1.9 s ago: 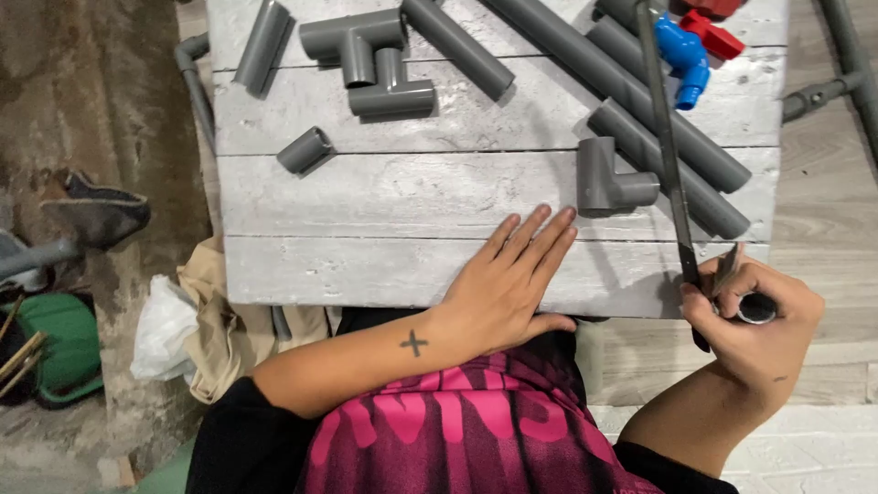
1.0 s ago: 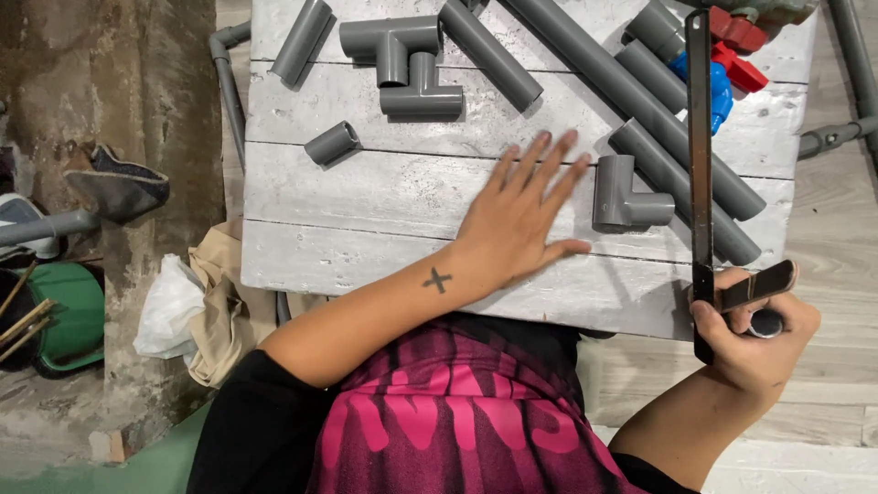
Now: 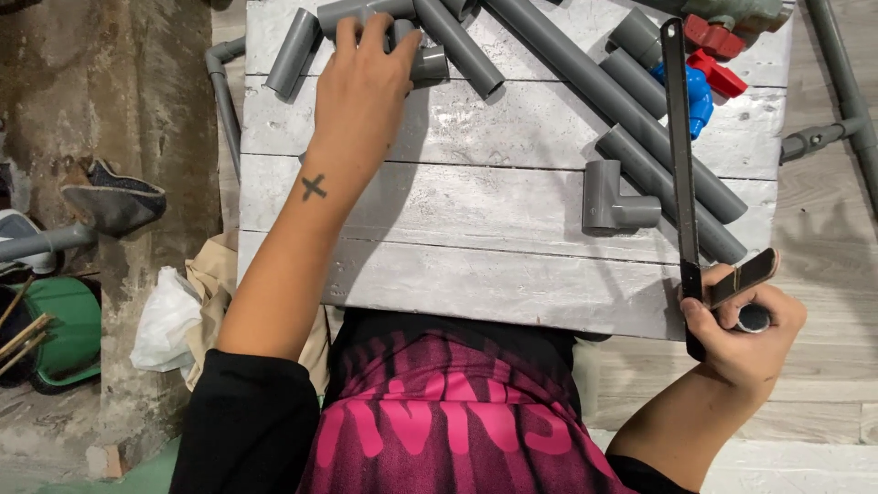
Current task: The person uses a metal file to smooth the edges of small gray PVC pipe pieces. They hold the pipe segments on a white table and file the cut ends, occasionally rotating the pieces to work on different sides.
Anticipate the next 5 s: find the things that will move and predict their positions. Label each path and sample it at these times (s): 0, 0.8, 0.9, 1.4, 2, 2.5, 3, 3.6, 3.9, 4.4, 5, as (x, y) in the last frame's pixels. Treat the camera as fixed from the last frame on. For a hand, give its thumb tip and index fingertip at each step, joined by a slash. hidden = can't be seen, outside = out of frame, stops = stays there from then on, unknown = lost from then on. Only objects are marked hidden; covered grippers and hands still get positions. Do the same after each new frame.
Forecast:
hacksaw blade with black taped handle: (683, 189) (692, 182) (689, 183) (687, 185) (692, 186) (687, 190) (692, 187) (692, 188) (706, 184) stops
flat dark file: (737, 283) (746, 275) (743, 275) (743, 273) (754, 273) (749, 274) (754, 270) (757, 269) (772, 267) stops
short gray PVC pipe piece: (750, 318) (757, 314) (755, 314) (754, 313) (762, 315) (761, 315) (761, 312) (762, 312) (771, 312) stops
short gray PVC pipe piece: (318, 157) (318, 157) (318, 157) (318, 157) (318, 157) (318, 157) (318, 157) (332, 150) (496, 162) (511, 179) (511, 179)
gray PVC tee fitting: (613, 202) (598, 185) (593, 191) stops
gray PVC tee fitting: (423, 60) (398, 74) stops
gray PVC tee fitting: (362, 14) (356, 31) stops
medium-length gray PVC pipe: (460, 45) (460, 45) (460, 45) (432, 40) (438, 46) stops
left hand: (387, 72)/(409, 33) (563, 194)/(541, 116) (549, 190)/(526, 117) (518, 175)/(474, 110) (543, 218)/(517, 141) (475, 178)/(406, 120) (471, 193)/(406, 131) (338, 160)/(320, 162) (494, 175)/(484, 169) (518, 301)/(512, 228) (438, 230)/(386, 162)
right hand: (685, 310)/(730, 328) (691, 308)/(736, 326) (688, 308)/(733, 324) (690, 310)/(734, 325) (697, 309)/(741, 328) (692, 311)/(739, 328) (697, 308)/(742, 326) (698, 307)/(743, 325) (707, 307)/(755, 325) stops

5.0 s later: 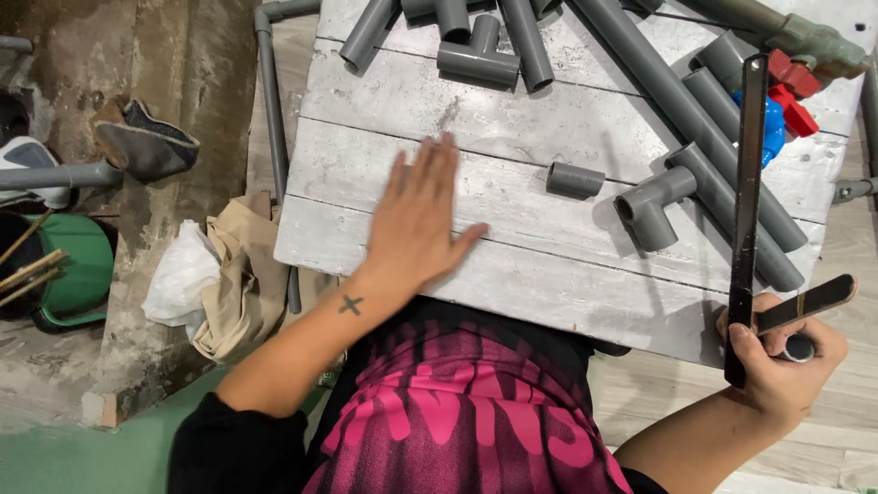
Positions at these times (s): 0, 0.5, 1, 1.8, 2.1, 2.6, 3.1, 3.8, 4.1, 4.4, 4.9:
left hand: (492, 219)/(450, 141) (515, 186)/(484, 119) (479, 163)/(441, 95) (452, 213)/(441, 145) (423, 201)/(412, 134) (355, 192)/(342, 132) (363, 201)/(356, 139) (313, 206)/(286, 137) (320, 200)/(296, 137) (326, 187)/(305, 127) (327, 190)/(318, 127)
right hand: (734, 335)/(779, 359) (736, 338)/(782, 361) (732, 340)/(779, 364) (740, 339)/(782, 363) (738, 340)/(780, 365) (736, 338)/(780, 360) (741, 339)/(784, 360) (746, 338)/(791, 340) (746, 338)/(786, 354) stops

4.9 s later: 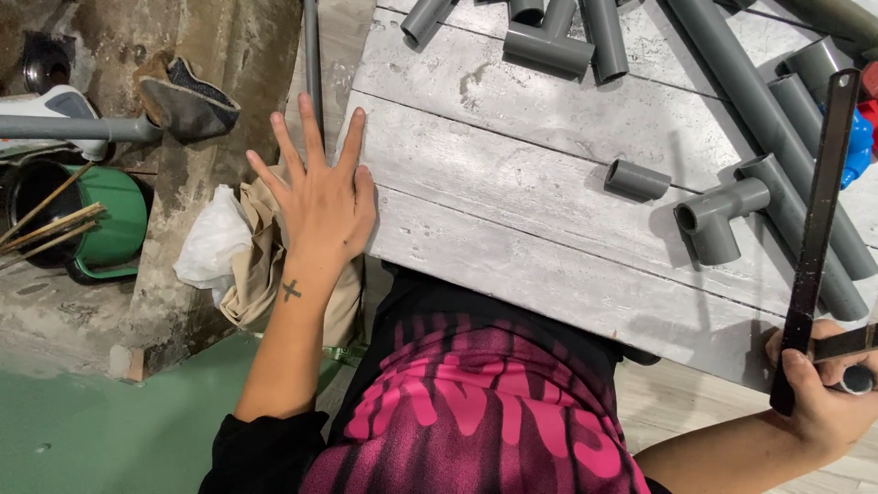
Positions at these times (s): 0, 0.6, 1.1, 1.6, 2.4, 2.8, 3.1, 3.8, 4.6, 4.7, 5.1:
hacksaw blade with black taped handle: (814, 242) (813, 241) (811, 238) (800, 244) (802, 245) (798, 245) stops
flat dark file: (845, 343) (842, 344) (844, 338) (841, 339) (846, 341) (839, 341) (835, 340) (823, 341) (827, 340) (830, 339) (834, 332)
short gray PVC pipe piece: (855, 380) (853, 378) (854, 374) (845, 378) (847, 380) (843, 379) (841, 377) (835, 373) (840, 373) stops
left hand: (362, 174)/(358, 108) (361, 177)/(365, 117) (381, 172)/(363, 113) (361, 166)/(367, 105) (478, 38)/(471, 46) (468, 38)/(476, 43) (454, 27)/(478, 12) (337, 176)/(366, 113) (372, 184)/(376, 122) stops
right hand: (786, 362)/(834, 379) (787, 362)/(832, 379) (788, 359)/(831, 372) (780, 361)/(825, 379) (779, 361)/(825, 383) (776, 362)/(820, 382) (772, 363)/(820, 380) (773, 355)/(814, 376) (778, 357)/(819, 375) stops

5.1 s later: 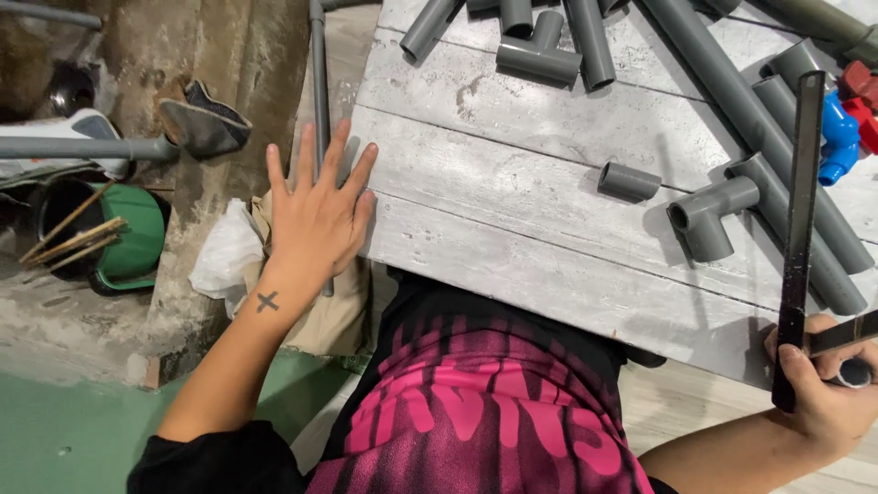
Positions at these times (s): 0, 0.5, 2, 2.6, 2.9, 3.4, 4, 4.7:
left hand: (370, 194)/(370, 143) (438, 73)/(428, 77) (338, 211)/(319, 147) (392, 204)/(359, 151) (400, 201)/(369, 147) (408, 205)/(378, 150) (400, 201)/(380, 151) (441, 82)/(434, 91)

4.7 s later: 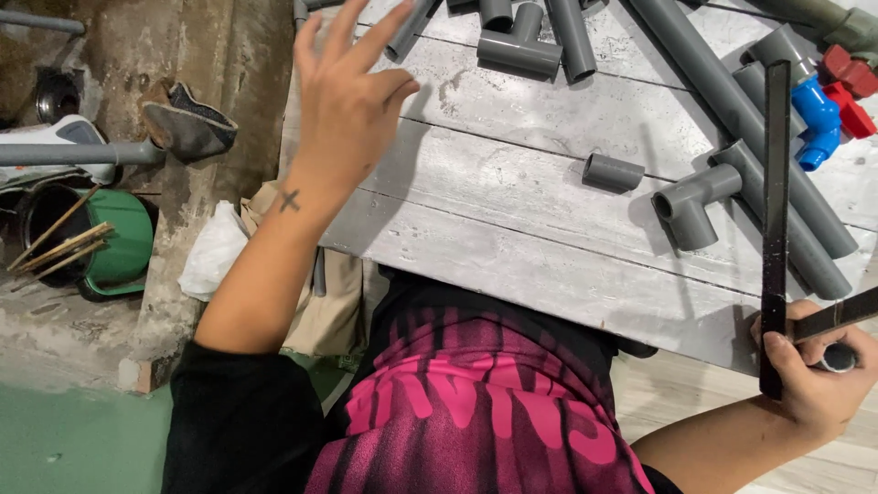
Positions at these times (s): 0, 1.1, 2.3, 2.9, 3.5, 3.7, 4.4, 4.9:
hacksaw blade with black taped handle: (775, 229) (775, 230) (779, 236) (776, 255) (752, 211) (635, 170) (537, 136) (424, 66)
flat dark file: (836, 317) (835, 321) (846, 318) (841, 328) (829, 321) (711, 287) (616, 246) (562, 216)
short gray PVC pipe piece: (836, 358) (839, 361) (844, 363) (850, 374) (845, 359) (753, 320) (636, 287) (606, 275)
left hand: (419, 80)/(413, 89) (374, 110)/(399, 85) (390, 192)/(400, 134) (280, 113)/(276, 113) (422, 155)/(377, 176) (456, 178)/(420, 209) (565, 228)/(577, 227) (419, 112)/(415, 119)
right hand: (770, 344)/(815, 365) (772, 349)/(817, 367) (777, 348)/(825, 372) (778, 362)/(826, 385) (758, 343)/(812, 371) (667, 298)/(722, 335) (563, 276)/(615, 306) (569, 246)/(599, 276)

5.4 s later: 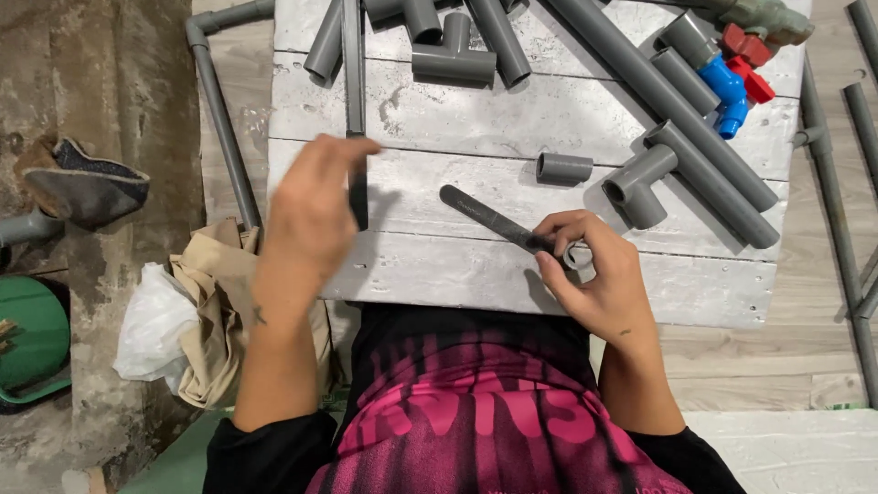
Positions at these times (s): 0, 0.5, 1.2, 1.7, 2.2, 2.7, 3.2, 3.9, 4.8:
flat dark file: (497, 222) (493, 226) (501, 214) (519, 198) (512, 197) (489, 205) (489, 205) (489, 205) (484, 216)
short gray PVC pipe piece: (578, 257) (568, 262) (609, 286) (636, 274) (611, 267) (552, 269) (528, 282) (508, 270) (552, 218)
left hand: (345, 161)/(383, 144) (446, 201)/(455, 192) (300, 175)/(351, 168) (466, 223)/(488, 204) (517, 258)/(505, 252) (527, 279)/(547, 244) (528, 304)/(531, 255) (510, 312)/(504, 241) (455, 246)/(456, 227)
right hand: (537, 247)/(558, 257) (544, 246)/(558, 258) (566, 240)/(586, 284) (573, 249)/(615, 281) (576, 267)/(593, 267) (541, 294)/(562, 227) (523, 288)/(525, 222) (572, 247)/(551, 283) (543, 223)/(554, 199)

